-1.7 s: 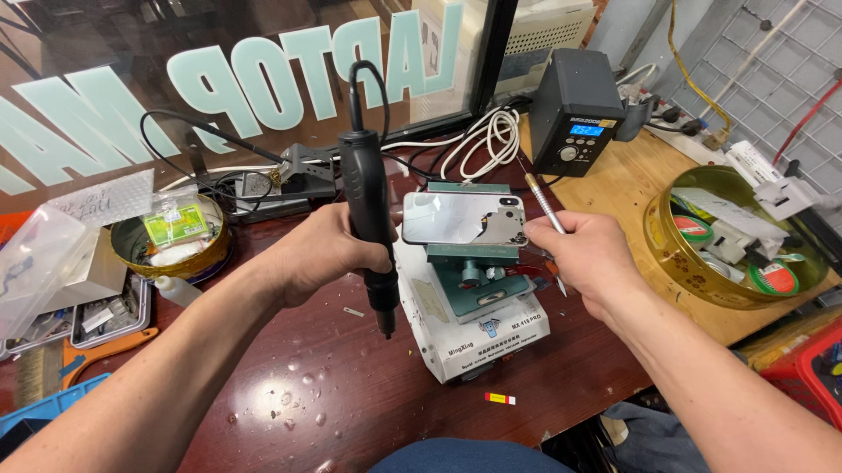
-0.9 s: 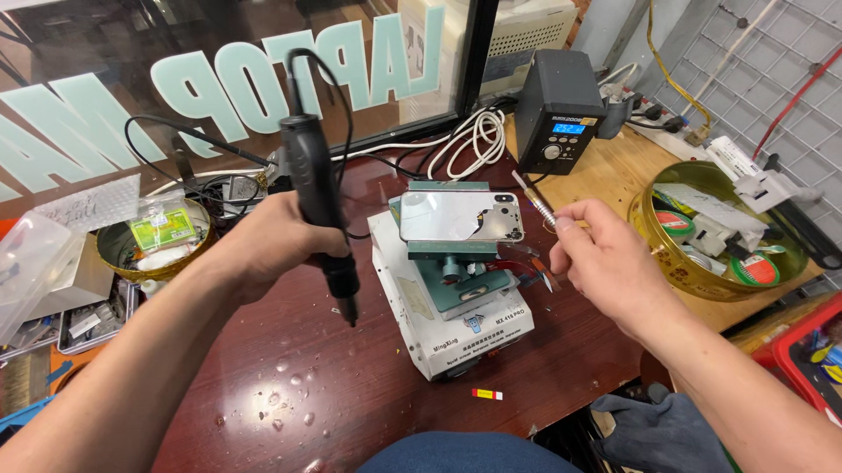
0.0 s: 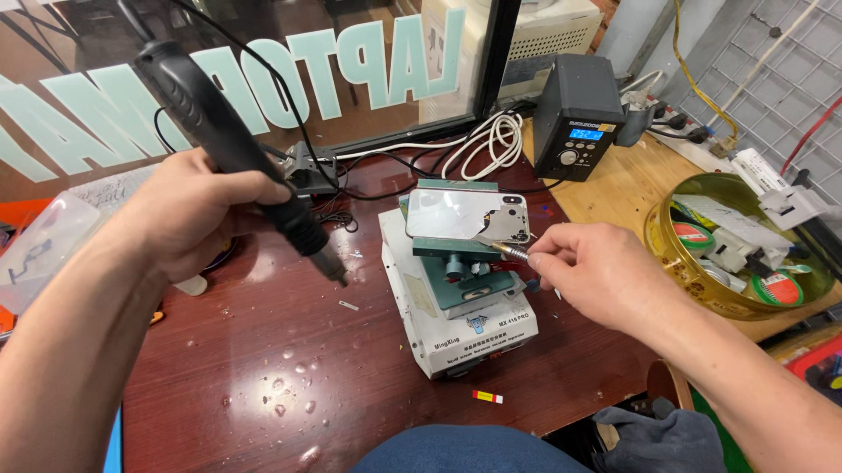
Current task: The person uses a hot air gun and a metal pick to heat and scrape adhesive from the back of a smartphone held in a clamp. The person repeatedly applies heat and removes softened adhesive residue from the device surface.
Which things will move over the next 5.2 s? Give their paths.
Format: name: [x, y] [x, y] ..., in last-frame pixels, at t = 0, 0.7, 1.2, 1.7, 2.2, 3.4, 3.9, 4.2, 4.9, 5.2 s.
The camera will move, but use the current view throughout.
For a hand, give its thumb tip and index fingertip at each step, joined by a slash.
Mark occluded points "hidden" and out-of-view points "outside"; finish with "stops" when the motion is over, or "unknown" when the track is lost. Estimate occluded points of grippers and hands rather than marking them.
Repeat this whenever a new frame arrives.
black hot air gun: [237, 155] [366, 104] [377, 99] [388, 96] [391, 94] [368, 103] [366, 102] [363, 100] [329, 114] [269, 114]
metal pick: [526, 258] [519, 261] [520, 262] [519, 262] [519, 262] [514, 262] [508, 268] [512, 261] [510, 260] [515, 239]
left hand: [276, 189]/[274, 179] [406, 140]/[396, 133] [420, 137]/[409, 132] [431, 134]/[416, 128] [433, 134]/[419, 124] [410, 141]/[395, 132] [410, 141]/[393, 133] [406, 137]/[391, 130] [378, 148]/[367, 139] [308, 141]/[304, 138]
right hand: [532, 261]/[539, 267] [528, 263]/[532, 278] [532, 265]/[526, 279] [531, 265]/[527, 281] [532, 264]/[529, 278] [521, 270]/[529, 273] [518, 268]/[512, 284] [525, 266]/[526, 269] [516, 265]/[515, 268] [527, 243]/[527, 251]

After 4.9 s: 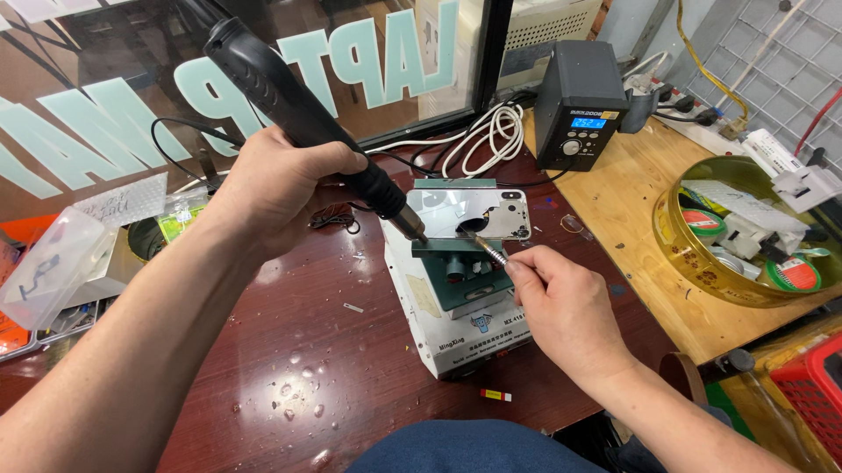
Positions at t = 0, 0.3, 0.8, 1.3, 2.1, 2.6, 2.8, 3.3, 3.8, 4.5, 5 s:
black hot air gun: [309, 125] [248, 128] [205, 250] [158, 154] [327, 148] [346, 152] [344, 151] [336, 150] [351, 156] [267, 210] [233, 219]
metal pick: [504, 260] [509, 239] [524, 219] [511, 254] [518, 229] [520, 232] [526, 228] [526, 233] [521, 231] [579, 206] [505, 265]
left hand: [360, 156]/[350, 147] [290, 153]/[286, 150] [227, 273]/[236, 266] [221, 176]/[218, 174] [367, 157]/[352, 150] [394, 164]/[375, 157] [389, 163]/[373, 155] [381, 163]/[365, 154] [400, 170]/[377, 160] [323, 225]/[309, 211] [285, 243]/[277, 231]
right hand: [511, 266]/[510, 268] [520, 242]/[522, 251] [534, 226]/[534, 226] [517, 264]/[522, 254] [533, 234]/[530, 227] [531, 239]/[522, 230] [543, 227]/[534, 222] [539, 233]/[526, 226] [533, 233]/[520, 227] [559, 236]/[566, 251] [470, 295]/[498, 286]

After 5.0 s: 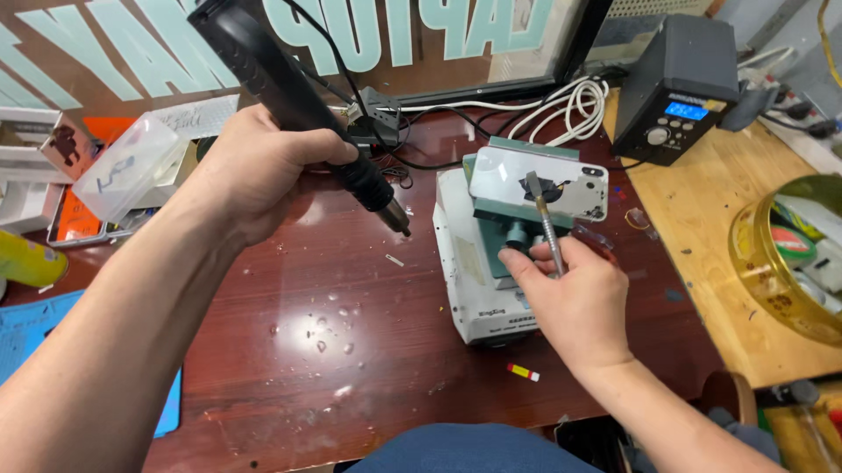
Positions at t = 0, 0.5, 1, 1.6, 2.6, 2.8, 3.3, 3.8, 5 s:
black hot air gun: [303, 112] [269, 89] [276, 88] [274, 45] [496, 25] [503, 23] [423, 15] [467, 27] [393, 23]
metal pick: [550, 234] [511, 222] [499, 240] [580, 246] [584, 234] stops
left hand: [344, 149]/[339, 136] [306, 134]/[312, 127] [307, 133]/[313, 126] [317, 74]/[315, 67] [533, 59]/[529, 54] [535, 63]/[532, 55] [459, 59]/[454, 48] [500, 64]/[499, 57] [429, 68]/[421, 54]
right hand: [506, 253]/[536, 254] [478, 230]/[505, 249] [457, 238]/[487, 269] [579, 263]/[588, 254] [594, 241]/[593, 241] [594, 241]/[590, 246] [596, 246]/[588, 251] stops

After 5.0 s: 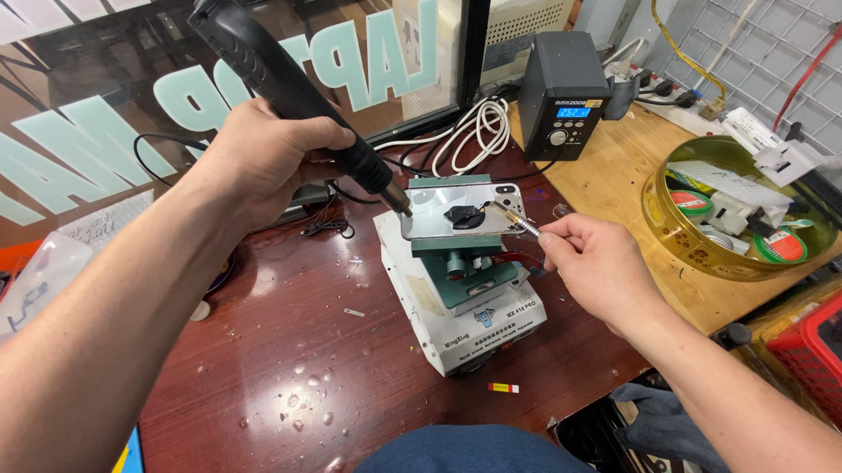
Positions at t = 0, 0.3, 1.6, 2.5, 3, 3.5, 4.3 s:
black hot air gun: [300, 102] [312, 106] [313, 105] [325, 94] [358, 94] [343, 93] [350, 91]
left hand: [347, 133]/[335, 122] [360, 135]/[351, 124] [360, 132]/[351, 126] [372, 117]/[361, 108] [398, 118]/[392, 108] [385, 124]/[375, 112] [390, 121]/[380, 110]
right hand: [542, 240]/[537, 241] [540, 237]/[533, 243] [543, 236]/[546, 232] [536, 216]/[534, 225] stops

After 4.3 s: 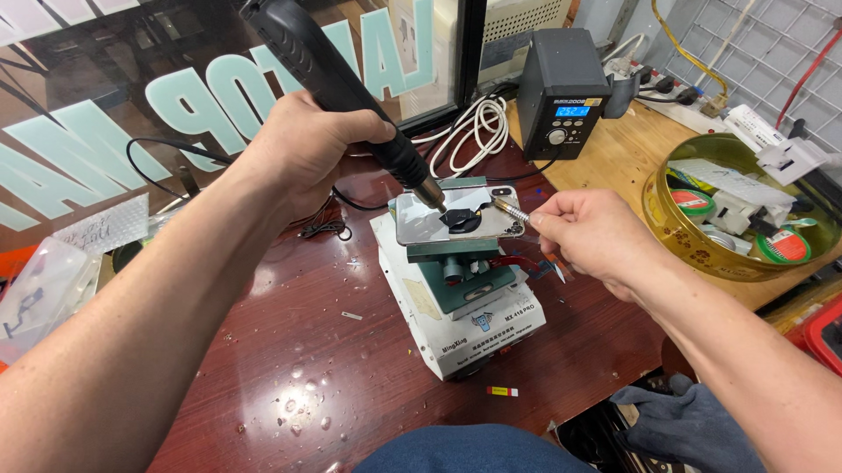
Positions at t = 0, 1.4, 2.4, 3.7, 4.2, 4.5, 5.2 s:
black hot air gun: [345, 97] [294, 119] [332, 172] [343, 155] [344, 152] [340, 150] [338, 146]
metal pick: [529, 219] [564, 223] [528, 234] [523, 235] [522, 238] stops
left hand: [385, 127]/[376, 116] [342, 146]/[338, 141] [379, 180]/[361, 171] [391, 171]/[369, 157] [391, 170]/[370, 159] [390, 167]/[372, 151] [383, 165]/[361, 151]
right hand: [534, 220]/[532, 232] [570, 232]/[575, 226] [539, 234]/[542, 230] [533, 235]/[530, 228] [531, 240]/[535, 237] [535, 238]/[532, 232] [525, 235]/[528, 236]

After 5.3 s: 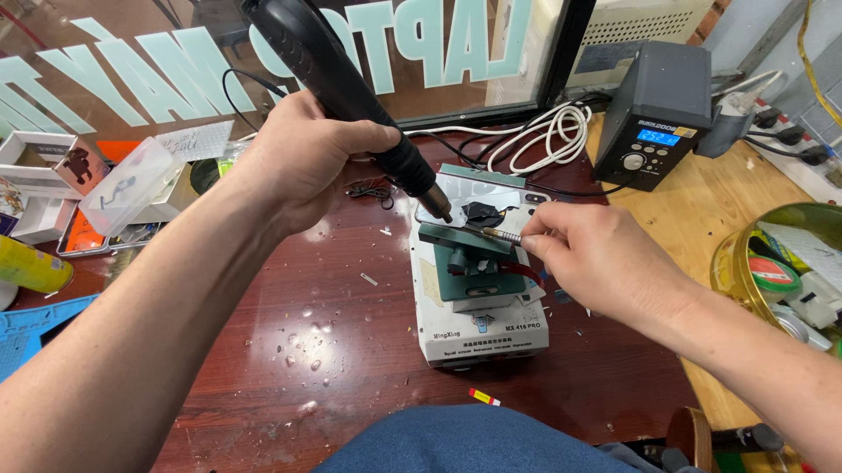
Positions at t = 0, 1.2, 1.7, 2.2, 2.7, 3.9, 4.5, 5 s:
black hot air gun: [353, 102] [205, 185] [265, 119] [348, 90] [261, 95] [374, 97] [379, 89] [380, 91]
metal pick: [516, 238] [521, 261] [521, 263] [518, 249] [489, 260] [467, 255] stops
left hand: [391, 132]/[380, 115] [252, 211]/[250, 203] [309, 142]/[307, 135] [383, 110]/[375, 102] [297, 115]/[294, 108] [390, 109]/[393, 100] [396, 116]/[403, 106] [397, 114]/[401, 103]
right hand: [525, 241]/[530, 242] [533, 272]/[530, 259] [530, 271]/[527, 258] [520, 259]/[527, 255] [489, 271]/[488, 258] [470, 267]/[475, 267] [468, 272]/[475, 274] [476, 276]/[484, 281]

